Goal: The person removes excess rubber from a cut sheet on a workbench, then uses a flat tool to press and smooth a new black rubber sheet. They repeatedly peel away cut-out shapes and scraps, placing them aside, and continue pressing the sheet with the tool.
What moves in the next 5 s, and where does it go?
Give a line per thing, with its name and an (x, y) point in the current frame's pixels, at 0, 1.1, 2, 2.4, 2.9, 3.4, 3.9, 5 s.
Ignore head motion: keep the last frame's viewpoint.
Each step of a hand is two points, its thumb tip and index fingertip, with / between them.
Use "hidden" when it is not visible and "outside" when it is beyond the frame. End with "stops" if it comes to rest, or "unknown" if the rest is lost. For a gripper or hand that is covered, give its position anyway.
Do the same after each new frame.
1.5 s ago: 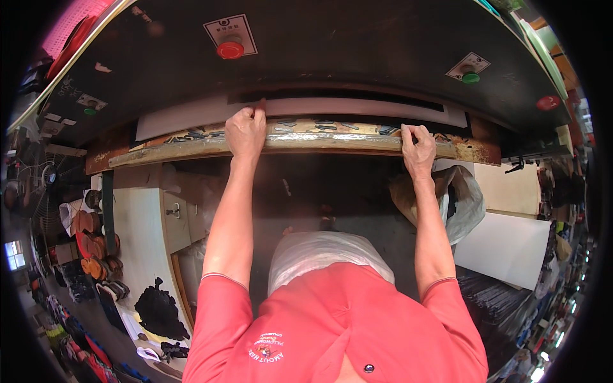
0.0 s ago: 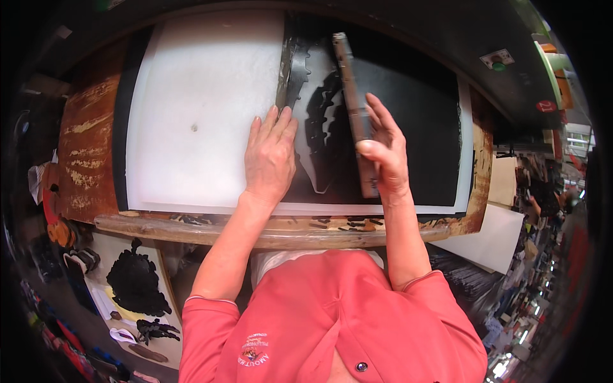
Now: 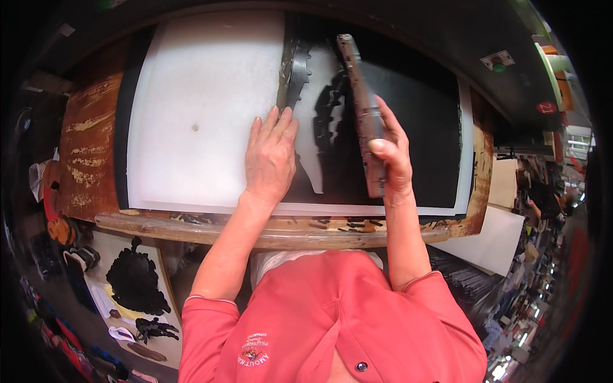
sole-shaped metal cutting die: (364, 115) (437, 115) (370, 112) (361, 128) hidden hidden hidden (371, 228)
sliding wooden press table with white board: (278, 134) (278, 134) (278, 134) (321, 137) (320, 143) (350, 142) (343, 148) (325, 230)
left hand: (287, 136)/(293, 118) (301, 139)/(291, 129) (309, 168)/(314, 149) (311, 218)/(307, 222) (297, 175)/(285, 186) (302, 157)/(287, 170) (304, 178)/(288, 192) (339, 240)/(341, 222)
right hand: (371, 143)/(366, 98) (443, 140)/(435, 102) (355, 164)/(376, 123) (351, 164)/(378, 130) (479, 155)/(477, 154) (433, 175)/(433, 176) (423, 192)/(422, 191) (369, 262)/(384, 211)

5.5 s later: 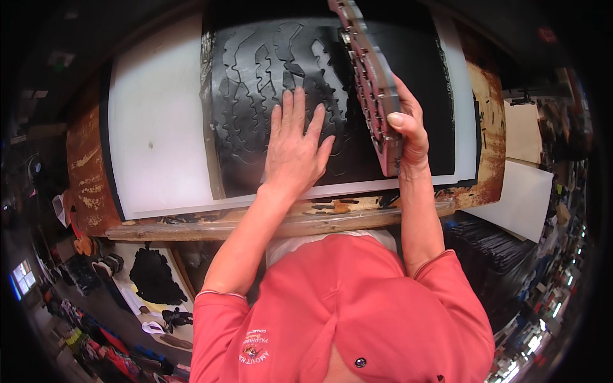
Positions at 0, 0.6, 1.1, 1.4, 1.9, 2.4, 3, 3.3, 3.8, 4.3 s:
sole-shaped metal cutting die: (372, 86) (419, 92) (376, 79) (376, 76) (374, 94) hidden hidden hidden (404, 94) (377, 74)
sliding wooden press table with white board: (287, 124) (287, 124) (287, 124) (287, 124) (316, 128) (340, 137) (341, 130) (338, 122) (311, 110) (303, 121)
left hand: (327, 139)/(321, 105) (325, 140)/(319, 107) (323, 137)/(320, 105) (318, 142)/(319, 117) (324, 204)/(320, 209) (346, 184)/(332, 196) (348, 171)/(330, 185) (349, 171)/(329, 181) (338, 188)/(327, 202) (342, 135)/(346, 116)
right hand: (389, 116)/(374, 68) (405, 114)/(426, 66) (371, 130)/(383, 84) (366, 133)/(389, 88) (368, 132)/(393, 99) (486, 161)/(488, 160) (450, 164)/(447, 164) (450, 166)/(447, 164) (433, 176)/(437, 171) (361, 117)/(388, 70)

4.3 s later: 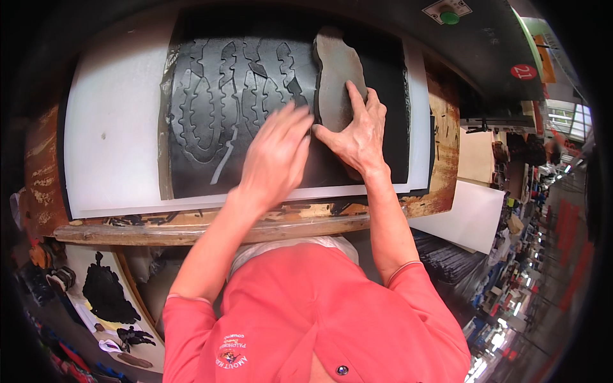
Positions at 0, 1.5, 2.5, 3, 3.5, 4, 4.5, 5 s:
sole-shaped metal cutting die: (340, 88) (443, 103) (400, 112) (411, 140) (400, 116) (382, 94) (384, 100) (384, 101)
left hand: (299, 145)/(305, 126) (337, 157)/(339, 134) (344, 115)/(346, 81) (331, 105)/(337, 80) (331, 106)/(335, 83) (331, 108)/(335, 82) (334, 103)/(337, 79) (315, 182)/(321, 178)
right hand: (318, 129)/(352, 85) (465, 121)/(443, 90) (381, 129)/(411, 105) (436, 147)/(423, 119) (383, 126)/(412, 101) (368, 108)/(395, 83) (369, 151)/(396, 130) (368, 147)/(392, 128)

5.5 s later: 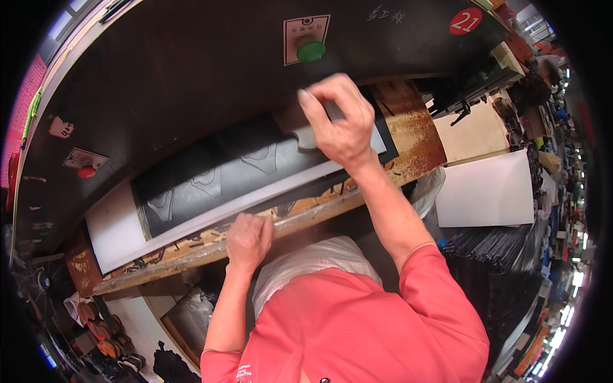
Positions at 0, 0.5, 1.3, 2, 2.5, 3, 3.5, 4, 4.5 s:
sole-shaped metal cutting die: (297, 120) (297, 120) (297, 120) (277, 103) (288, 96) (311, 85) (315, 86) (363, 92) (369, 98)
sliding wooden press table with white board: (244, 187) (270, 178) (258, 174) (234, 170) stops
bunch of black rubber sole cutouts: hidden hidden hidden hidden hidden (305, 116) (298, 101) (281, 102) (271, 98)
left hand: (269, 219)/(264, 224) (280, 193)/(273, 203) (284, 193)/(274, 202) (276, 229)/(267, 233) (271, 111)/(270, 94) (301, 83)/(294, 85) (286, 51)/(293, 63) (240, 78)/(251, 84) (235, 73)/(248, 79)
right hand: (307, 92)/(312, 93) (351, 164)/(355, 169) (348, 163)/(351, 166) (285, 128)/(310, 96) (293, 110)/(311, 79) (316, 93)/(318, 77) (318, 92)/(317, 78) (364, 102)/(369, 83) (357, 105)/(362, 83)

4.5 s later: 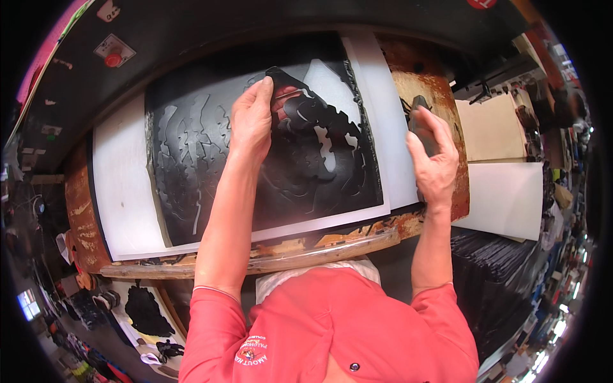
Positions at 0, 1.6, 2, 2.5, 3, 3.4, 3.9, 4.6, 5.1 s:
sole-shaped metal cutting die: (421, 139) (421, 157) stops
bunch of black rubber sole cutouts: (311, 115) (391, 123) (504, 48) (300, 146) (305, 130) (192, 124) (181, 189) (194, 175) (193, 178)
left hand: (269, 76)/(284, 82) (280, 125)/(288, 117) (267, 129)/(267, 117) (292, 187)/(306, 185) (240, 208)/(235, 190) (169, 220)/(161, 214) (173, 211)/(181, 203) (184, 198)/(182, 188) (187, 192)/(183, 185)
right hand: (406, 141)/(417, 114) (413, 83)/(401, 80) (505, 48)/(494, 25) (326, 195)/(305, 174) (338, 143)/(336, 132) (209, 137)/(192, 128) (194, 209)/(181, 193) (195, 185)/(204, 178) (187, 181)/(195, 180)

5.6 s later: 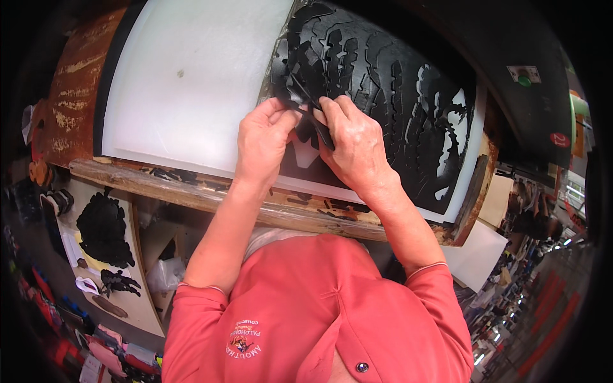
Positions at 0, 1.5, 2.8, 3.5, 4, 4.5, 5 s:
bunch of black rubber sole cutouts: (306, 91) (502, 95) (388, 118) (396, 115) (397, 108) (390, 105) (518, 144)
notched U-shaped black rubber strip: hidden hidden hidden hidden hidden (373, 151) (295, 104)
left hand: (297, 109)/(301, 100) (265, 104)/(264, 99) (349, 130)/(351, 134) (388, 155)/(371, 139) (372, 139)/(364, 134) (366, 122)/(367, 128) (284, 83)/(281, 76)
right hand: (318, 123)/(321, 104) (506, 101)/(502, 103) (372, 165)/(378, 149) (390, 146)/(379, 143) (402, 144)/(406, 134) (389, 142)/(389, 136) (535, 155)/(528, 148)

